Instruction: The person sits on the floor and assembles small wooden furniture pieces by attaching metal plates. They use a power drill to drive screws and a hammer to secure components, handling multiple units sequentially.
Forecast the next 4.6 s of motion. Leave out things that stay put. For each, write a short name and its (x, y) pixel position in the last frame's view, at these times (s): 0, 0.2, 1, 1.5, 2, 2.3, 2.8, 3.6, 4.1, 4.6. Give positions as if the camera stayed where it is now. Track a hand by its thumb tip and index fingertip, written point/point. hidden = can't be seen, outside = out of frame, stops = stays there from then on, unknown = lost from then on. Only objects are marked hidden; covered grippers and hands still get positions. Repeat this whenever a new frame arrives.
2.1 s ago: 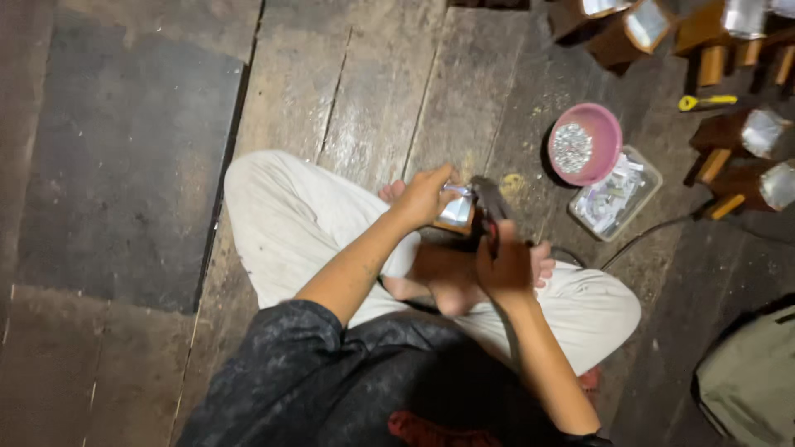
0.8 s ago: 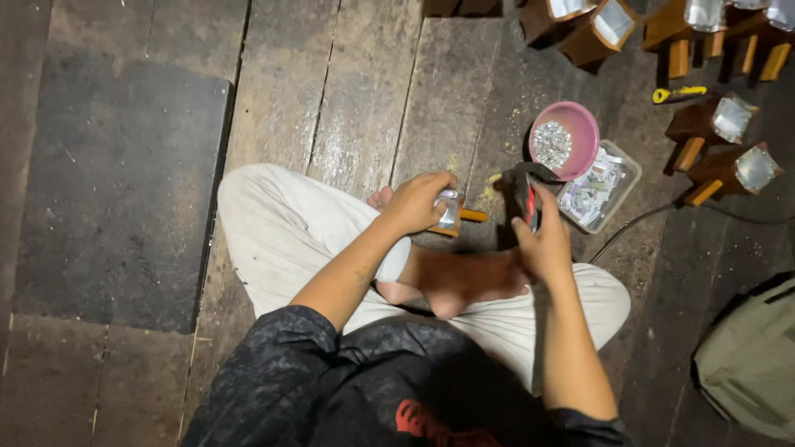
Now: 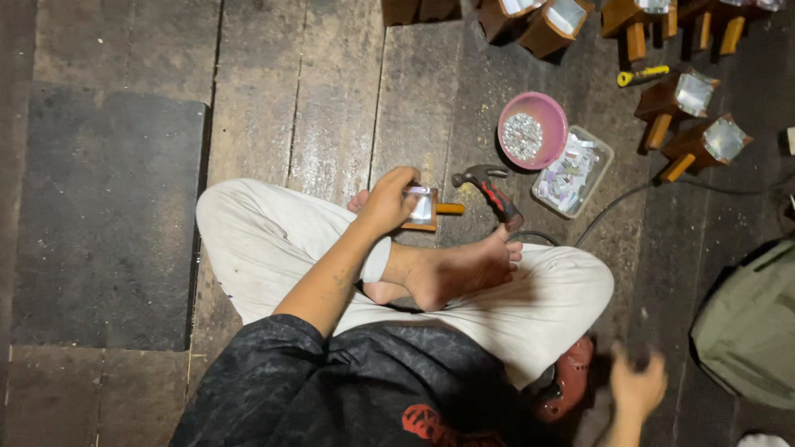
red power drill: (570, 376) (570, 376) (710, 287) (520, 190) (483, 188) (476, 190) (480, 192) (480, 187) (477, 187) (472, 187)
right hand: (617, 343)/(651, 346) (562, 391)/(564, 399) (717, 354)/(701, 315) (549, 241)/(575, 170) (507, 226)/(520, 162) (501, 229)/(512, 163) (504, 236)/(514, 167) (505, 227)/(516, 162) (501, 227)/(511, 161) (493, 228)/(504, 164)

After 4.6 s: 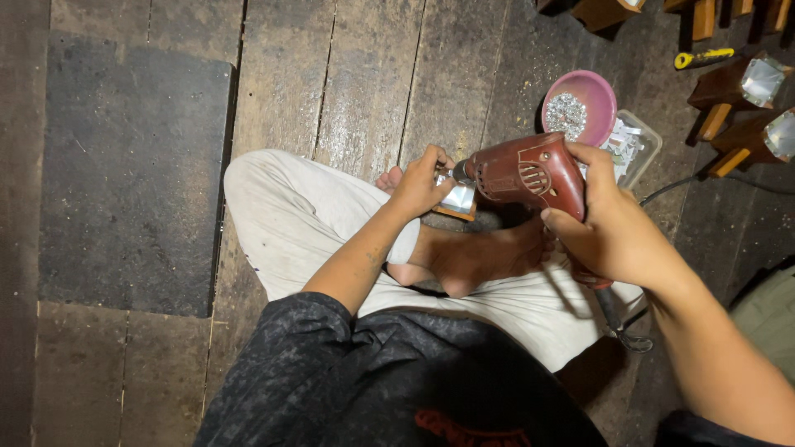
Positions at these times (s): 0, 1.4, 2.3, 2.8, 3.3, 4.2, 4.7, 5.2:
red power drill: (528, 173) (522, 176) (567, 186) (599, 194) (591, 190) (540, 181) (526, 182) (514, 175)
right hand: (551, 218)/(569, 150) (566, 232)/(559, 151) (592, 241)/(626, 174) (639, 235)/(663, 183) (624, 238)/(657, 180) (567, 228)/(594, 166) (553, 229)/(578, 167) (538, 221)/(563, 155)

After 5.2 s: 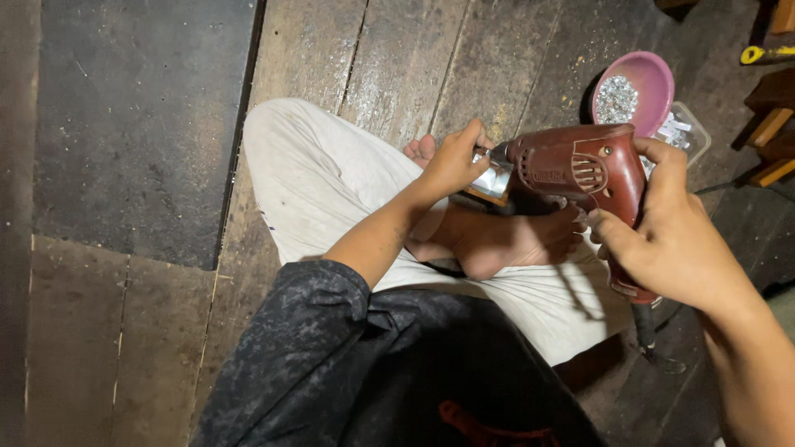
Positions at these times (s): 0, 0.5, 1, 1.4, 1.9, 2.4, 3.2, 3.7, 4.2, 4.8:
red power drill: (578, 164) (577, 163) (577, 164) (687, 196) (740, 356) (628, 353) hidden hidden hidden hidden
right hand: (599, 219)/(637, 149) (600, 219)/(638, 150) (597, 218)/(635, 150) (714, 262)/outside (749, 411)/(719, 369) (633, 388)/(616, 358) (677, 189)/(708, 172) (602, 106)/(603, 105) (595, 130)/(600, 132) (579, 163)/(588, 145)

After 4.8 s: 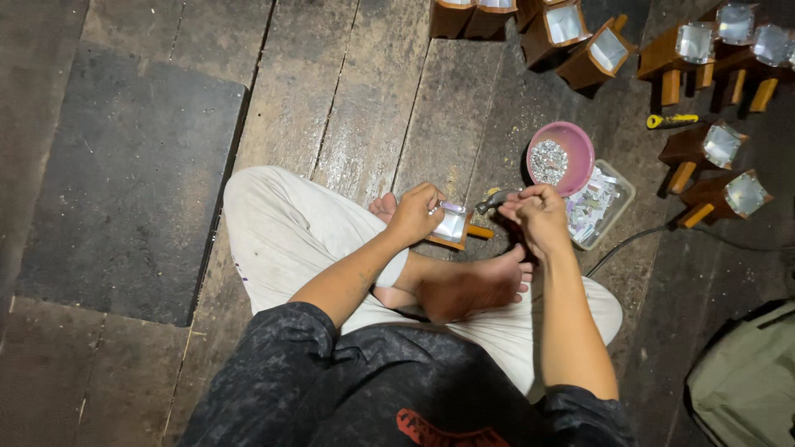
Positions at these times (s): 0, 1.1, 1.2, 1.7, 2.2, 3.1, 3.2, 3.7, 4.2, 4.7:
small silver rivet: (519, 205) (474, 213) (472, 213) (456, 218) (460, 216) (457, 207) (457, 203) (449, 203) stops
right hand: (518, 208)/(524, 193) (476, 214)/(492, 209) (472, 217)/(491, 209) (449, 222)/(463, 206) (452, 217)/(466, 207) (462, 208)/(465, 191) (461, 205)/(463, 194) (448, 205)/(455, 195) stops

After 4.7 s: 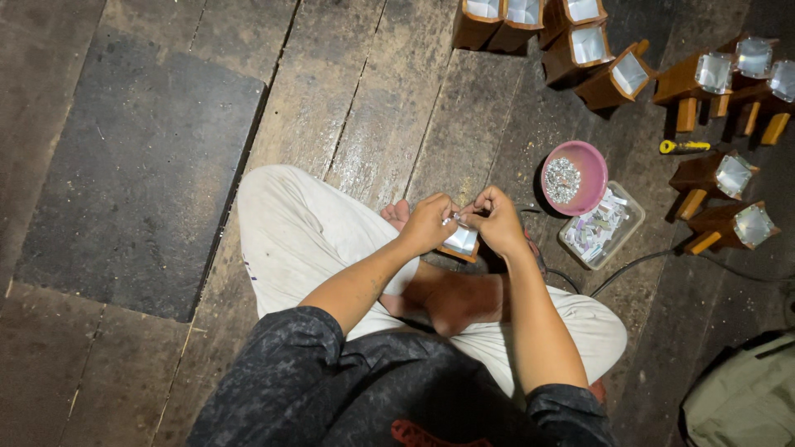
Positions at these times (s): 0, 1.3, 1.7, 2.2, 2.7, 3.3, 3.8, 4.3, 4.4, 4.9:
claw hammer with red and black handle: (527, 236) (517, 233) (544, 223) (494, 246) (497, 245) (490, 247) (482, 240) (514, 248) (525, 248) (529, 223)
right hand: (460, 220)/(474, 206) (507, 241)/(530, 230) (532, 241)/(544, 229) (479, 263)/(496, 247) (487, 266)/(499, 259) (483, 267)/(489, 261) (473, 260)/(478, 242) (500, 268)/(518, 242) (510, 270)/(532, 238) (522, 233)/(530, 210)

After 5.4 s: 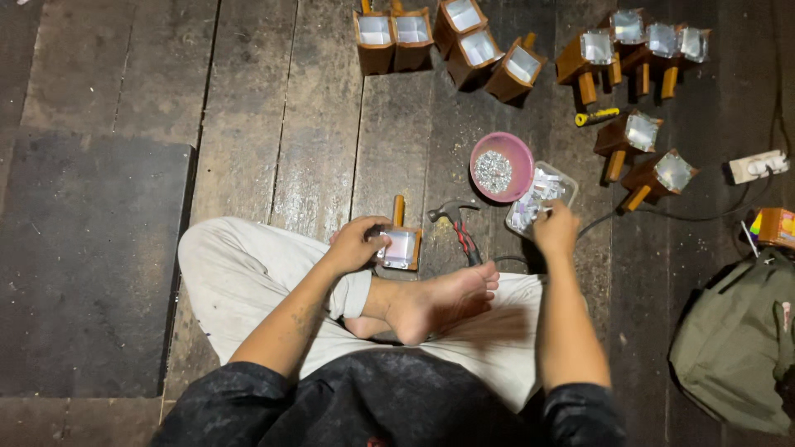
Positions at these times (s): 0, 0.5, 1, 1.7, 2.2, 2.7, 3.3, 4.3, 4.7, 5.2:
small metal strip: hidden hidden (524, 199) (403, 236) (404, 233) (406, 234) stops
left hand: (389, 239)/(392, 221) (390, 239)/(394, 222) (392, 246)/(397, 226) (397, 239)/(401, 221) (400, 242)/(405, 222) (400, 238)/(405, 224) (399, 238)/(405, 225) (400, 240)/(404, 230) (402, 242)/(408, 225) (410, 235)/(414, 225)
right hand: (544, 211)/(544, 203) (539, 215)/(537, 210) (533, 204)/(529, 196) (413, 237)/(412, 234) (414, 238)/(417, 234) (417, 239)/(416, 232) (415, 239)/(418, 230) (416, 240)/(419, 229) (419, 235)/(421, 226) (443, 249)/(449, 233)

